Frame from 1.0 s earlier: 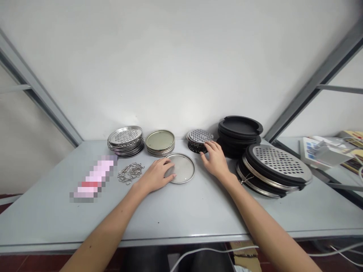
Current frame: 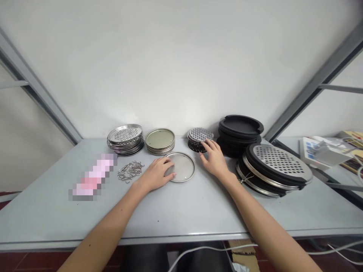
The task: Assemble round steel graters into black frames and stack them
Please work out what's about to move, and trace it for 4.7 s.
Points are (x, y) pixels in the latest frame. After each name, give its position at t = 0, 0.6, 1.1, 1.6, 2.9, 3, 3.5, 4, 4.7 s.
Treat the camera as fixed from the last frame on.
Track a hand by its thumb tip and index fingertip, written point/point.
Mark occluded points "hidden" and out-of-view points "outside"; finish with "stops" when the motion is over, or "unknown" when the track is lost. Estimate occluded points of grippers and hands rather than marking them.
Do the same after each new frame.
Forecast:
small perforated steel disc: (201, 134) (201, 134) (202, 131) (188, 137) (181, 156) (181, 158) (182, 160) (181, 162) (176, 165)
left hand: (175, 174)/(176, 167) (175, 174)/(176, 164) (175, 173)/(176, 164) (169, 159)/(168, 147) (168, 161)/(170, 160) (169, 163)/(170, 162) (173, 170)/(173, 170) (172, 171)/(171, 157) (173, 175)/(172, 158)
right hand: (201, 153)/(201, 142) (200, 153)/(204, 139) (204, 149)/(211, 132) (200, 154)/(198, 139) (196, 156)/(193, 152) (196, 156)/(193, 154) (195, 156)/(191, 156) (194, 158)/(191, 154) (191, 162)/(186, 158)

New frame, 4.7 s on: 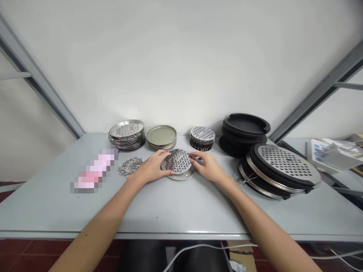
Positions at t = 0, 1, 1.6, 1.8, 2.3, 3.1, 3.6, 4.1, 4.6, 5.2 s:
small perforated steel disc: (177, 162) (177, 163) (177, 163) (177, 163) (178, 165) (187, 171) stops
left hand: (174, 172)/(173, 155) (173, 174)/(173, 155) (174, 173)/(171, 155) (175, 175)/(171, 155) (176, 181)/(172, 156) (180, 176)/(179, 162) (182, 194)/(182, 156) stops
right hand: (192, 159)/(188, 155) (190, 162)/(186, 156) (189, 160)/(185, 159) (189, 160)/(185, 157) (191, 160)/(187, 160) (194, 158)/(192, 158) (187, 163)/(186, 156) stops

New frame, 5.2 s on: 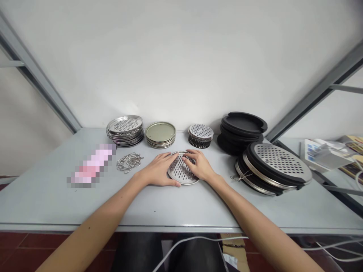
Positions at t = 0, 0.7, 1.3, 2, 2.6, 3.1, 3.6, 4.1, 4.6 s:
round shallow tin base with patterned underside: (184, 170) (182, 167) (179, 163) stops
small perforated steel disc: (183, 168) (182, 166) (179, 161) (180, 162) (180, 162) (180, 162) (180, 162) (180, 162) hidden
round perforated steel grater lid: (125, 125) (125, 125) (125, 125) (125, 124) (147, 118) (179, 136) (181, 140) (183, 149) (182, 156)
left hand: (180, 187)/(180, 153) (177, 185)/(179, 152) (158, 144)/(158, 137) (130, 133)/(133, 131) (141, 133)/(142, 128) (157, 139)/(157, 137) (164, 144)/(162, 135) (172, 165)/(168, 140) (174, 170)/(172, 152)
right hand: (183, 158)/(182, 156) (186, 155)/(185, 152) (186, 157)/(185, 152) (186, 159)/(184, 153) (190, 154)/(190, 144) (200, 145)/(200, 134) (200, 144)/(199, 136) (201, 145)/(197, 140) (195, 150)/(194, 150)

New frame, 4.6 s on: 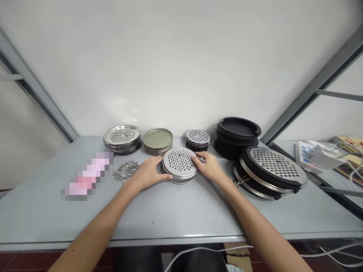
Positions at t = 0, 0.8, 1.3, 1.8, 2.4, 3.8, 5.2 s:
right hand: (193, 156)/(192, 156) (189, 160)/(190, 163) (188, 161)/(190, 152) (183, 182)/(183, 152) (184, 183)/(183, 155) (183, 179)/(186, 150) (183, 182)/(185, 154)

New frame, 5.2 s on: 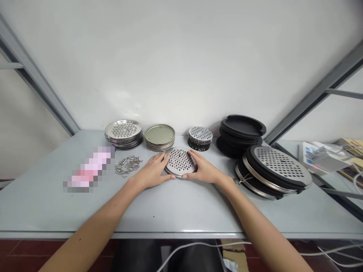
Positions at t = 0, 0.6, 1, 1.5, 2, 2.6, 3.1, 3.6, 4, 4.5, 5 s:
round shallow tin base with patterned underside: hidden (181, 158) (183, 156) (177, 148) (183, 151) (180, 153) (179, 149) (180, 160) (184, 161) hidden hidden
round perforated steel grater lid: (180, 162) (181, 153) (183, 152) hidden hidden (181, 146) (181, 151) (180, 155) (184, 157) (181, 159) (180, 158)
left hand: (175, 177)/(171, 154) (172, 158)/(170, 151) (170, 157)/(174, 149) (162, 143)/(164, 139) (170, 153)/(168, 141) (169, 153)/(170, 144) (169, 151)/(169, 145) (172, 163)/(178, 152) (172, 163)/(179, 154) (179, 173)/(177, 151) (178, 172)/(175, 151)
right hand: (184, 178)/(187, 150) (189, 163)/(189, 150) (191, 158)/(191, 152) (190, 156)/(188, 153) (198, 152)/(198, 146) (190, 157)/(192, 145) (195, 152)/(193, 145) (190, 161)/(186, 154) (194, 161)/(190, 154) (191, 162)/(187, 156) (191, 164)/(186, 156)

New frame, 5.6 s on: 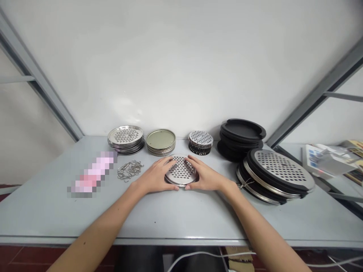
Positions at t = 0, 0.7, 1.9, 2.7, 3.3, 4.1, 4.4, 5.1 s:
round black plastic frame: (243, 130) (243, 130) (243, 130) (243, 130) (243, 130) hidden hidden (194, 144)
left hand: (178, 190)/(179, 160) (178, 177)/(177, 160) (181, 188)/(177, 160) (173, 188)/(174, 160) (173, 187)/(174, 162) (173, 188)/(174, 162) (173, 188)/(175, 162) (166, 160)/(164, 141)
right hand: (187, 190)/(185, 158) (181, 179)/(181, 159) (186, 169)/(186, 156) (192, 163)/(191, 159) (206, 138)/(202, 134) unknown

